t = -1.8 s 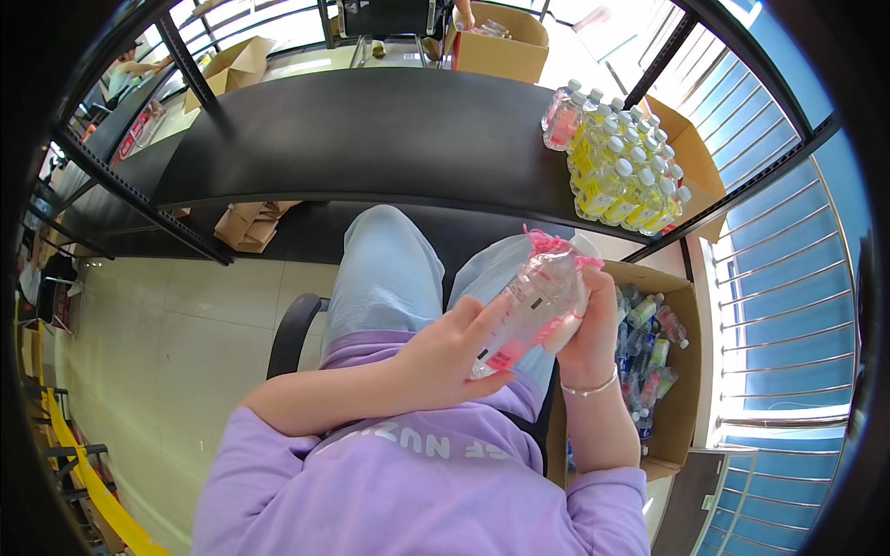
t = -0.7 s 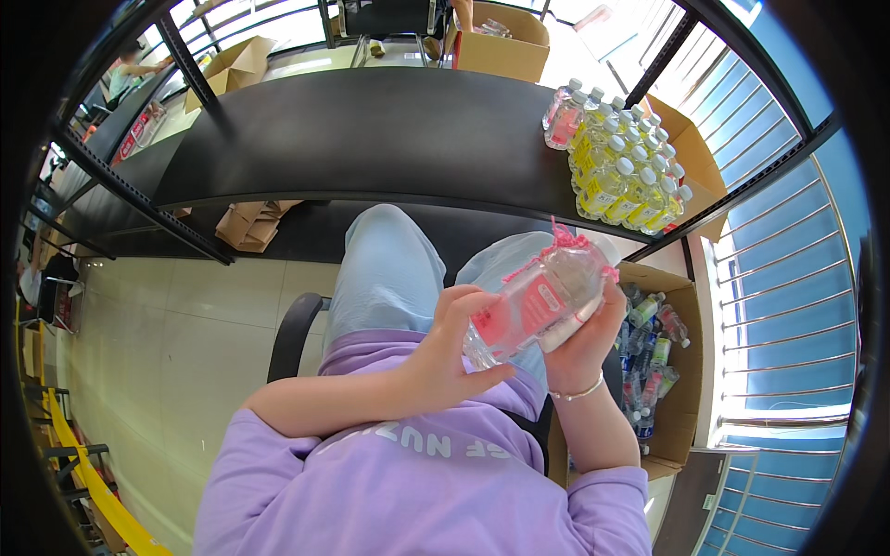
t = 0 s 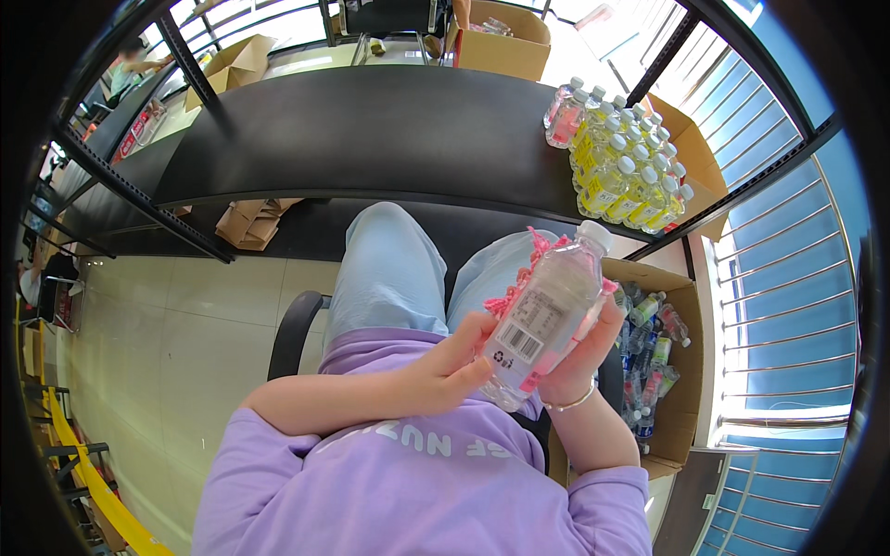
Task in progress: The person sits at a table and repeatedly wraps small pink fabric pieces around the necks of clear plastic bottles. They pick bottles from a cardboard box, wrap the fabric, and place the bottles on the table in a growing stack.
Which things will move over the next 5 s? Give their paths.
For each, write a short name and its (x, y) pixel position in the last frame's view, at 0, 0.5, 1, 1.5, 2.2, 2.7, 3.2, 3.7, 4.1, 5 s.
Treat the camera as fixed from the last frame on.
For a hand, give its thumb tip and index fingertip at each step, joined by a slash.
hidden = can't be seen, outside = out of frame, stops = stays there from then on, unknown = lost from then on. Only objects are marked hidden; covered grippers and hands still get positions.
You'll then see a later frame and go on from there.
clear bottle with pink label: (545, 314) (535, 309) (547, 310) (547, 313) (488, 358) (476, 358) (442, 281) (451, 302) (457, 305) (426, 259)
white cloth with pink trim: (528, 267) (538, 251) (525, 279) (521, 281) (445, 376) (439, 382) (520, 324) (481, 334) stops
left hand: (492, 365)/(510, 331) (510, 391)/(506, 310) (504, 385)/(512, 310) (499, 393)/(508, 315) (441, 287)/(456, 240) (452, 269)/(488, 278) (387, 212)/(408, 207) (461, 282)/(458, 260) (469, 287)/(467, 269) (343, 212)/(372, 194)
right hand: (612, 285)/(558, 259) (600, 283)/(555, 260) (613, 291)/(565, 252) (615, 287)/(557, 248) (523, 322)/(452, 326) (498, 324)/(441, 341) (514, 334)/(498, 283) (469, 353)/(489, 273) (466, 352)/(489, 273) (483, 342)/(492, 286)

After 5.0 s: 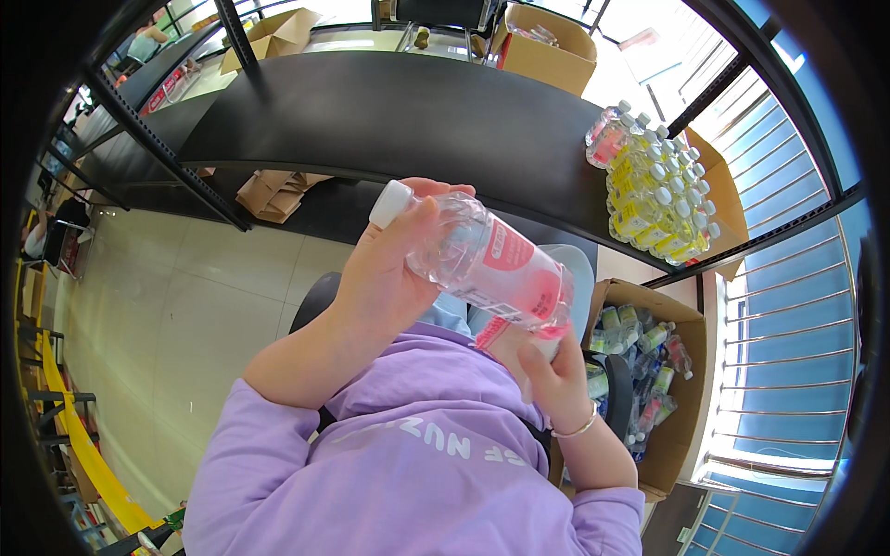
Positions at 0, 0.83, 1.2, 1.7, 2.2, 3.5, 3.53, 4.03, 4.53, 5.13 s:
clear bottle with pink label: (487, 261) (492, 343) (531, 299) (527, 303) (523, 305) (524, 311) (524, 311) (528, 332) (558, 380) (563, 383)
white cloth with pink trim: (515, 345) (549, 369) (564, 355) (562, 358) (559, 357) (557, 373) (557, 373) (551, 373) (558, 353) (554, 345)
left hand: (410, 199)/(440, 186) (453, 246)/(503, 215) (509, 350)/(520, 233) (508, 356)/(522, 235) (504, 353)/(521, 241) (522, 340)/(510, 256) (522, 341)/(509, 257) (519, 358)/(526, 291) (510, 414)/(548, 391) (512, 423)/(550, 387)
right hand: (517, 350)/(531, 295) (549, 399)/(475, 360) (523, 382)/(529, 299) (522, 371)/(532, 305) (523, 368)/(532, 306) (553, 325)/(512, 309) (554, 327)/(519, 305) (499, 386)/(535, 310) (613, 395)/(537, 304) (639, 374)/(519, 313)

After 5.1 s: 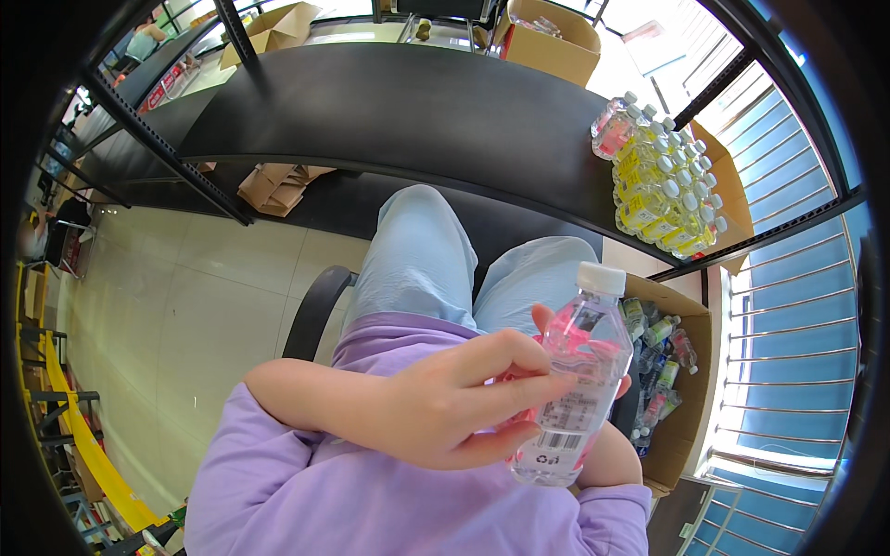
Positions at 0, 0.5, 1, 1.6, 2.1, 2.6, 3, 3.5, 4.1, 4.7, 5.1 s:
clear bottle with pink label: (573, 381) (565, 375) (569, 275) (577, 171) (595, 169) (613, 154) stops
white cloth with pink trim: (563, 341) (558, 345) (607, 295) (577, 200) (573, 199) (577, 185) (582, 174) (581, 175) (570, 199) (509, 149) (509, 149)
left hand: (521, 422)/(561, 386) (517, 419)/(564, 392) (550, 289)/(545, 204) (569, 177)/(562, 137) (583, 179)/(579, 146) (600, 160)/(599, 129) (608, 155)/(604, 124) (615, 157)/(598, 131) (574, 179)/(565, 187) (544, 151)/(547, 138) (596, 174)/(595, 146)
right hand: (649, 371)/(527, 308) (620, 384)/(540, 298) (562, 298)/(578, 228) (557, 193)/(581, 171) (568, 191)/(597, 181) (574, 178)/(604, 174) (580, 171)/(613, 167) (580, 171)/(610, 168) (595, 182)/(593, 175) (636, 152)/(635, 149) (636, 129)/(632, 121)

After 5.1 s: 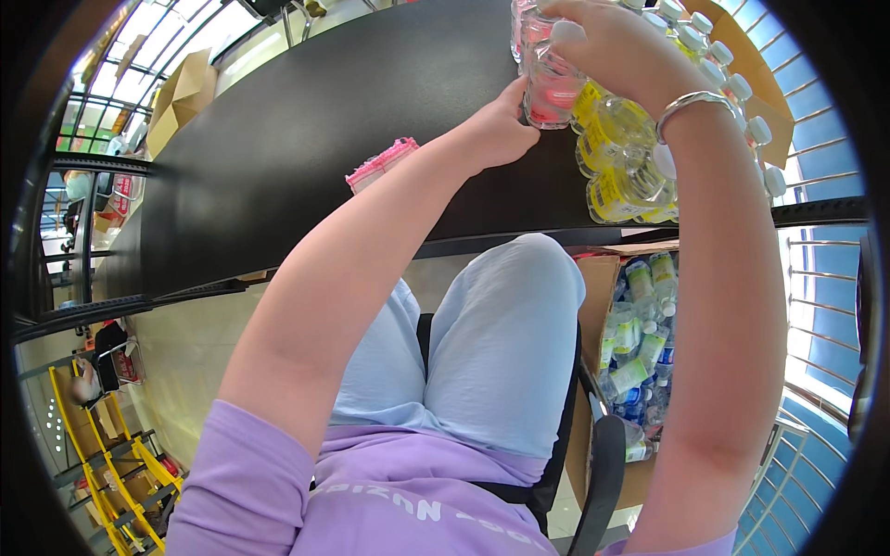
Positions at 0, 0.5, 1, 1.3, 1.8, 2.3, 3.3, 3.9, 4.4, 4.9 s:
left hand: (538, 134)/(525, 81) (545, 139)/(531, 85) (548, 137)/(535, 87) (546, 134)/(537, 89) (544, 135)/(537, 89) (537, 123)/(528, 90) (522, 36)/(510, 40) outside/(530, 5) outside/(528, 6) (504, 45)/(501, 47)
right hand: (570, 38)/(558, 23) (570, 39)/(559, 21) (576, 45)/(560, 21) (573, 44)/(561, 25) (573, 43)/(560, 37) (569, 32)/(563, 23) (551, 15)/(549, 9) (565, 6)/(570, 7) (564, 6)/(569, 9) outside

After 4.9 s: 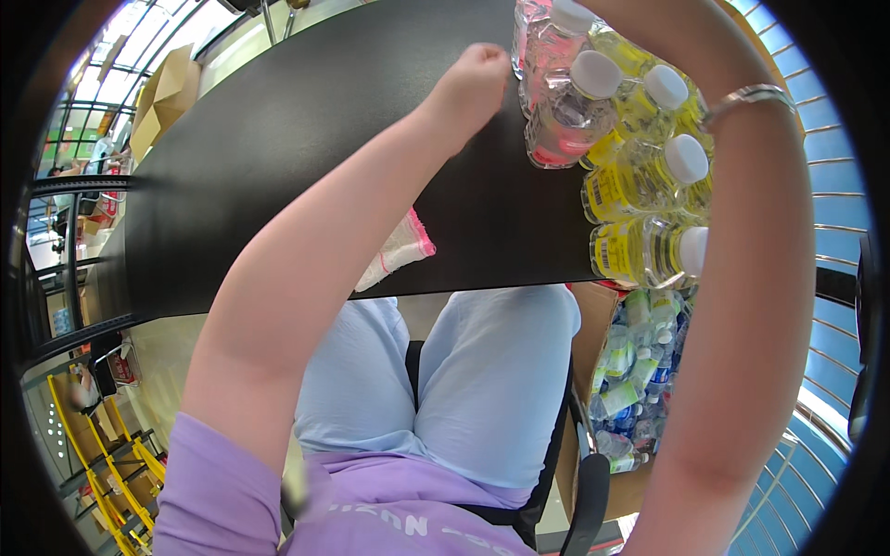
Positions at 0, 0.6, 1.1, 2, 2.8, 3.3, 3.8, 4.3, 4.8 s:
white cloth with pink trim: (403, 246) (403, 246) (403, 246) (403, 246) (371, 235) (419, 395) (606, 430) (691, 435) (679, 407)
left hand: (506, 56)/(503, 54) (562, 161)/(530, 123) (561, 162)/(528, 125) (559, 162)/(528, 124) (351, 228)/(338, 208) (419, 392)/(432, 374) (597, 414)/(611, 389) (599, 391)/(596, 381) (598, 372)/(590, 367)
right hand: outside (609, 74)/(633, 64) (614, 70)/(628, 72) (616, 72)/(627, 75) (418, 278)/(431, 252) (454, 389)/(452, 376) (602, 421)/(599, 398) (690, 433)/(693, 433) (670, 395)/(686, 398)

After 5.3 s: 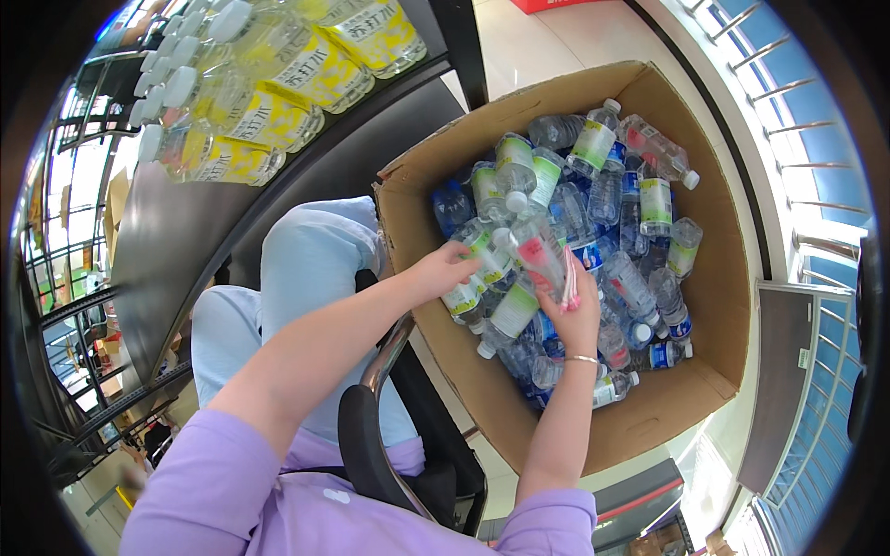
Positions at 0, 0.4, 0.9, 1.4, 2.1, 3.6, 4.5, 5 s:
white cloth with pink trim: (570, 282) (510, 317) (372, 304) (88, 477) (135, 545) outside outside outside
clear bottle with pink label: (537, 254) (458, 317) (296, 356) (158, 491) (174, 519) outside (191, 552) (179, 544)
left hand: (482, 262)/(471, 253) (464, 293)/(464, 279) (301, 313)/(332, 308) (183, 474)/(216, 426) (186, 539)/(168, 490) (226, 547)/(256, 530) (243, 555)/(218, 503) (219, 555)/(193, 512)
right hand: (541, 295)/(568, 255) (496, 346)/(507, 294) (431, 266)/(444, 240) (123, 428)/(119, 410) (146, 522)/(116, 473) outside/(185, 555) (159, 551)/(164, 533) outside/(121, 501)

